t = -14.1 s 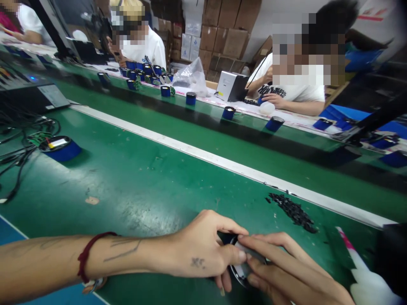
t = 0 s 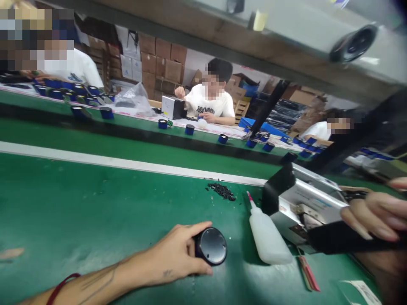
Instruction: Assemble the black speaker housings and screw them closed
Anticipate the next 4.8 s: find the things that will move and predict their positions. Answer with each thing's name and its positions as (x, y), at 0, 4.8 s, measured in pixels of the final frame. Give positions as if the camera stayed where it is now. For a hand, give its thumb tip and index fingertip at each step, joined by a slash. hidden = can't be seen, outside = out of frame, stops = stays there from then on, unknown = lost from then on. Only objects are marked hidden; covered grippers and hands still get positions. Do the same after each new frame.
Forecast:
left hand: (215, 276)/(210, 226) (177, 263)/(181, 232)

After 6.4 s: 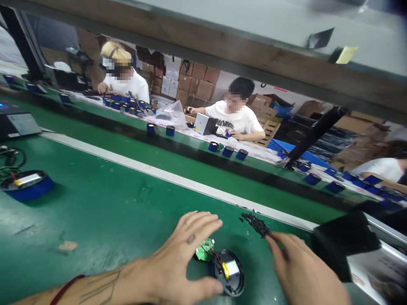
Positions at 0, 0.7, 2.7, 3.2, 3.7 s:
green circuit board with grey back: (205, 250) (201, 245) (218, 249) (220, 251) (238, 249)
small black plastic piece: hidden (202, 220) (206, 243) hidden hidden
left hand: (218, 294)/(222, 224) (202, 220)/(207, 224) (210, 241)/(210, 241) (207, 243)/(212, 241) (218, 248)/(221, 244)
right hand: (266, 241)/(264, 238) (207, 216)/(210, 229) unknown

